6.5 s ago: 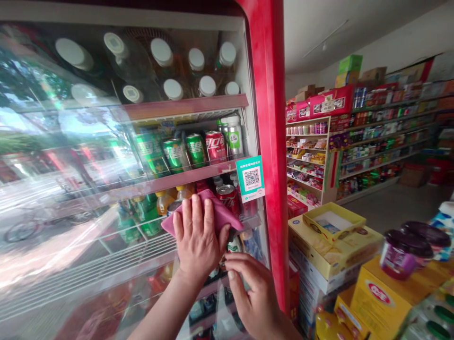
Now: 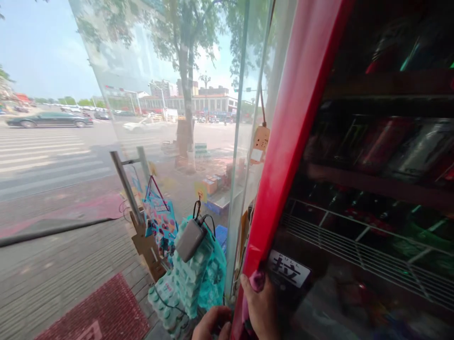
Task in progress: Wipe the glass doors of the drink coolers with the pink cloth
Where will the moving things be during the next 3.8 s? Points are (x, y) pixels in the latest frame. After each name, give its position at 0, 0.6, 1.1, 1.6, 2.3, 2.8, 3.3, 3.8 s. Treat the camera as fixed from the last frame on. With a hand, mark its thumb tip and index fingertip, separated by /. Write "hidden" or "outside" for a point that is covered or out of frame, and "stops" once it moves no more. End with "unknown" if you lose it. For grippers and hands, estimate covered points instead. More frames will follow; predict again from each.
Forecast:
pink cloth: (253, 286) (247, 293) outside outside hidden outside outside outside
red-framed glass cooler door: (369, 217) outside outside outside hidden hidden outside outside
right hand: (244, 270)/(248, 274) (248, 265)/(249, 274) outside/(253, 322) outside unknown

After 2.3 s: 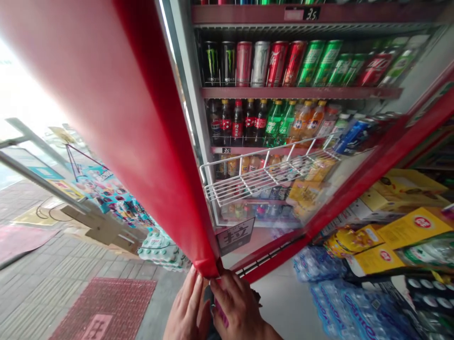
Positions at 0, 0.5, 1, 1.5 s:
pink cloth: (222, 312) (214, 281) (227, 248) (234, 270)
red-framed glass cooler door: (298, 161) (290, 151) (287, 139) (289, 142)
left hand: (202, 300)/(200, 279) (198, 272)/(195, 247) (202, 261)/(204, 238) (236, 279)/(235, 267)
right hand: (219, 304)/(212, 278) (209, 276)/(199, 247) (222, 249)/(221, 235) (240, 245)/(232, 241)

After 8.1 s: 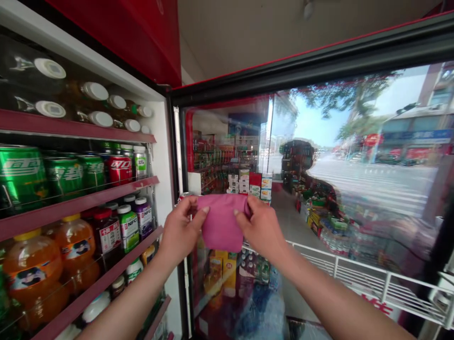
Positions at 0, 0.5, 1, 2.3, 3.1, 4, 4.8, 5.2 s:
pink cloth: (222, 220) (218, 177) (217, 173) (201, 149) (198, 148) (231, 144) (204, 130) (233, 131)
left hand: (207, 207)/(204, 206) (210, 167)/(206, 167) (209, 167)/(212, 166) (192, 155)/(191, 143) (182, 155)/(183, 140) (209, 155)/(217, 139) (193, 147)/(190, 133) (212, 149)/(207, 134)
right hand: (239, 212)/(243, 212) (229, 167)/(231, 166) (214, 176)/(212, 170) (193, 159)/(190, 143) (185, 158)/(182, 140) (215, 157)/(214, 136) (194, 143)/(191, 125) (216, 145)/(219, 120)

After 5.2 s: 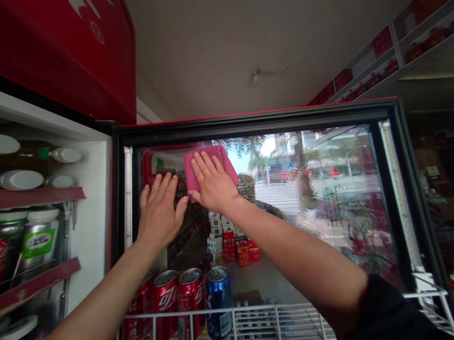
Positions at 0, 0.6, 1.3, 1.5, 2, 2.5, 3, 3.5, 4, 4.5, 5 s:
pink cloth: (210, 171) (240, 175) (260, 170) (276, 167) (325, 163) (355, 165) (324, 191) (332, 191) (341, 204) (304, 208) (319, 192)
left hand: (185, 197)/(176, 177) (199, 201)/(189, 180) (235, 194)/(225, 171) (246, 193)/(236, 170) (280, 193)/(268, 171) (301, 195)/(286, 173) (294, 215)/(280, 189) (311, 227)/(295, 199) (294, 240)/(278, 212) (295, 236)/(280, 208) (250, 235)/(238, 206)
right hand: (189, 191)/(192, 160) (217, 192)/(225, 162) (241, 191)/(244, 163) (257, 187)/(260, 159) (302, 179)/(309, 151) (331, 177)/(341, 150) (301, 209)/(307, 180) (316, 210)/(314, 183) (323, 225)/(319, 196) (297, 237)/(289, 205) (297, 212)/(299, 180)

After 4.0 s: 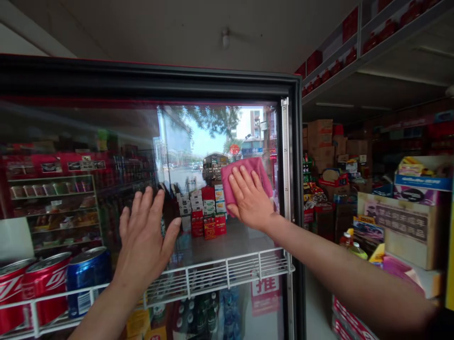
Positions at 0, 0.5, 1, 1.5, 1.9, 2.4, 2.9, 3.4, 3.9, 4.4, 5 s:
pink cloth: (246, 183) (207, 188) (218, 171) (123, 177) (177, 167) (114, 169) (83, 179) (100, 177) (41, 178) (5, 199) (55, 214)
left hand: (175, 221)/(164, 191) (179, 216)/(168, 188) (116, 218)/(104, 185) (83, 221)/(68, 191) (60, 224)/(43, 192) (10, 233)/outside (9, 234)/outside outside outside outside outside
right hand: (227, 204)/(227, 176) (193, 216)/(187, 185) (201, 192)/(197, 157) (101, 208)/(91, 170) (163, 188)/(152, 152) (97, 191)/(86, 150) (63, 214)/(48, 174) (84, 192)/(82, 152) (9, 200)/(8, 159) outside (47, 253)/(0, 230)

